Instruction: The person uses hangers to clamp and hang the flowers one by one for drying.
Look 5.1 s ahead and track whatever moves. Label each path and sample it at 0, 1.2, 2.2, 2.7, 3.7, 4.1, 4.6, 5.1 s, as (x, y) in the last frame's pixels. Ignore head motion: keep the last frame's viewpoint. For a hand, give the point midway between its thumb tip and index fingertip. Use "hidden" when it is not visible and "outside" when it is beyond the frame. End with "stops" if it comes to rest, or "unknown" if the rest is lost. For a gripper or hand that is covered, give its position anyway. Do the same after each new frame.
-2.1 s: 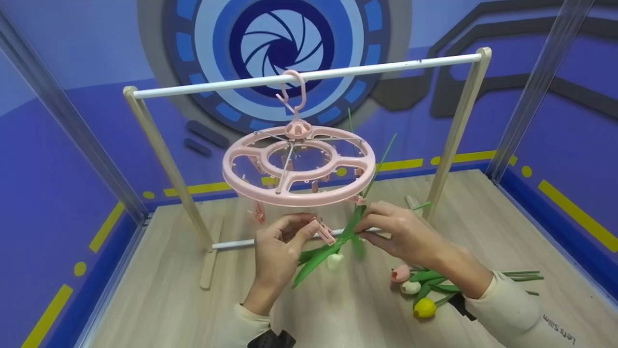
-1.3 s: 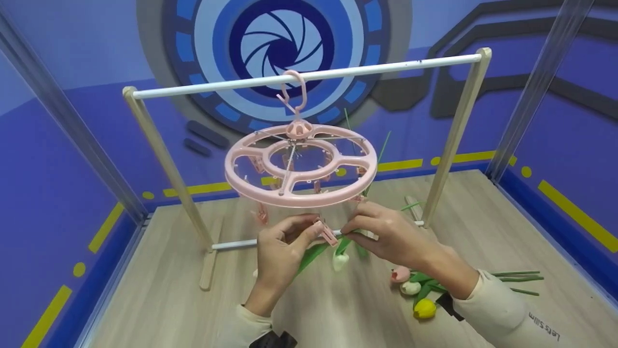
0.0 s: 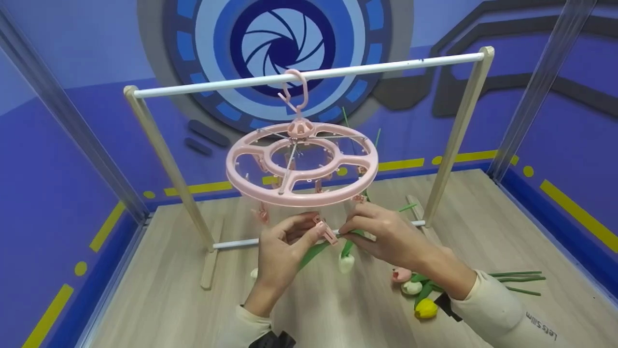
white tulip with green stem: (337, 237) (342, 234) (343, 231) (343, 227) (356, 213) (348, 212) stops
left hand: (324, 226) (265, 216) (274, 222) (280, 220) (298, 226) stops
right hand: (346, 241) (358, 237) (359, 235) (359, 231) (376, 233) (403, 232) (427, 236) (443, 243)

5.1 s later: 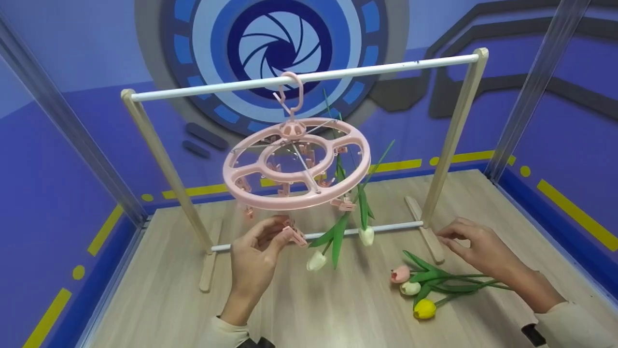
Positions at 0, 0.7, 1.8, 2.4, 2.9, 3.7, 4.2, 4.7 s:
pink tulip with green stem: (452, 276) (452, 276) (454, 276) (453, 256) (446, 247) (423, 250) (402, 252) (375, 247)
right hand: (441, 244) (452, 267) (463, 281) (462, 261) (453, 252) (431, 255) (408, 257) (384, 252)

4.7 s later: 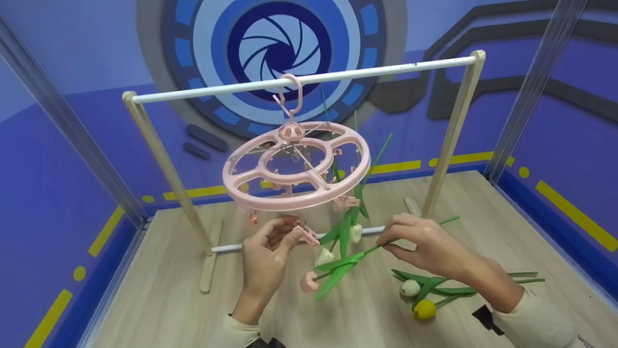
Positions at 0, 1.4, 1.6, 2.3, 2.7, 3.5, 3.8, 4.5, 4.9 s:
pink tulip with green stem: (375, 247) (336, 240) (333, 238) (331, 237) (333, 237) (344, 234) (346, 233) (359, 227) (364, 223)
left hand: (305, 228) (314, 229) (316, 228) (316, 227) (304, 224) (265, 221) (273, 224) (280, 227) (291, 232)
right hand: (384, 252) (342, 245) (340, 244) (339, 242) (341, 242) (355, 238) (360, 236) (372, 230) (376, 227)

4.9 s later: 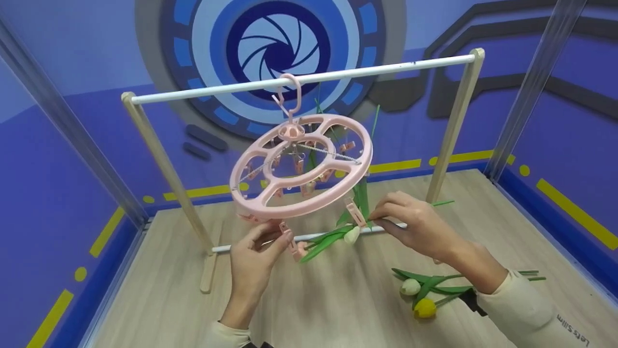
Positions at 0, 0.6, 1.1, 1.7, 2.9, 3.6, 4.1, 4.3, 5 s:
pink tulip with green stem: (363, 222) (361, 219) (361, 210) stops
left hand: (291, 232) (300, 237) (305, 239) stops
right hand: (375, 227) (373, 231) (388, 239) (421, 238) (457, 263) (468, 281) stops

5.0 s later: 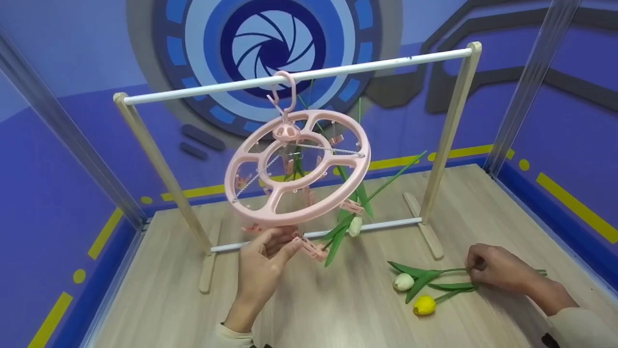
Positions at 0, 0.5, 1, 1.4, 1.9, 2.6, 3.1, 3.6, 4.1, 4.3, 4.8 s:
white tulip with green stem: (456, 270) (445, 258) (425, 253) (403, 251) (370, 249) (344, 245) (336, 245) stops
left hand: (302, 240) (304, 239) (307, 237) (310, 237) (311, 237) (315, 237) (317, 237) (318, 237) (315, 235) (312, 234) (281, 234)
right hand: (471, 276) (459, 262) (440, 256) (420, 251) (389, 249) (358, 247) (348, 248) stops

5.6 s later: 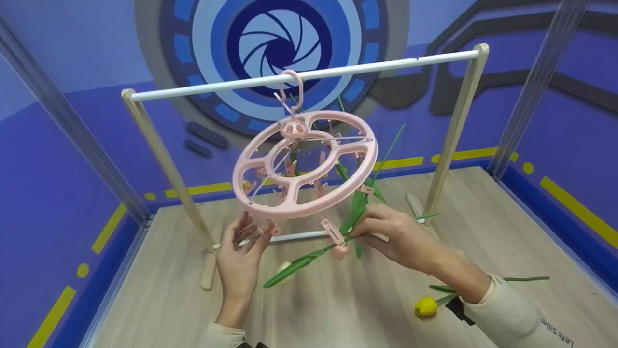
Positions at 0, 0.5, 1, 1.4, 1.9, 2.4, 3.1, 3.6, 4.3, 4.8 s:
white tulip with green stem: (346, 240) (346, 238) (347, 234) (352, 230) (362, 224) (368, 221) (361, 220) stops
left hand: (264, 227) (271, 233) (272, 232) (286, 239) (301, 245) (311, 245) stops
right hand: (357, 243) (359, 242) (363, 237) (364, 234) (366, 228) (377, 236) (424, 243) (448, 251) (469, 275) (482, 287)

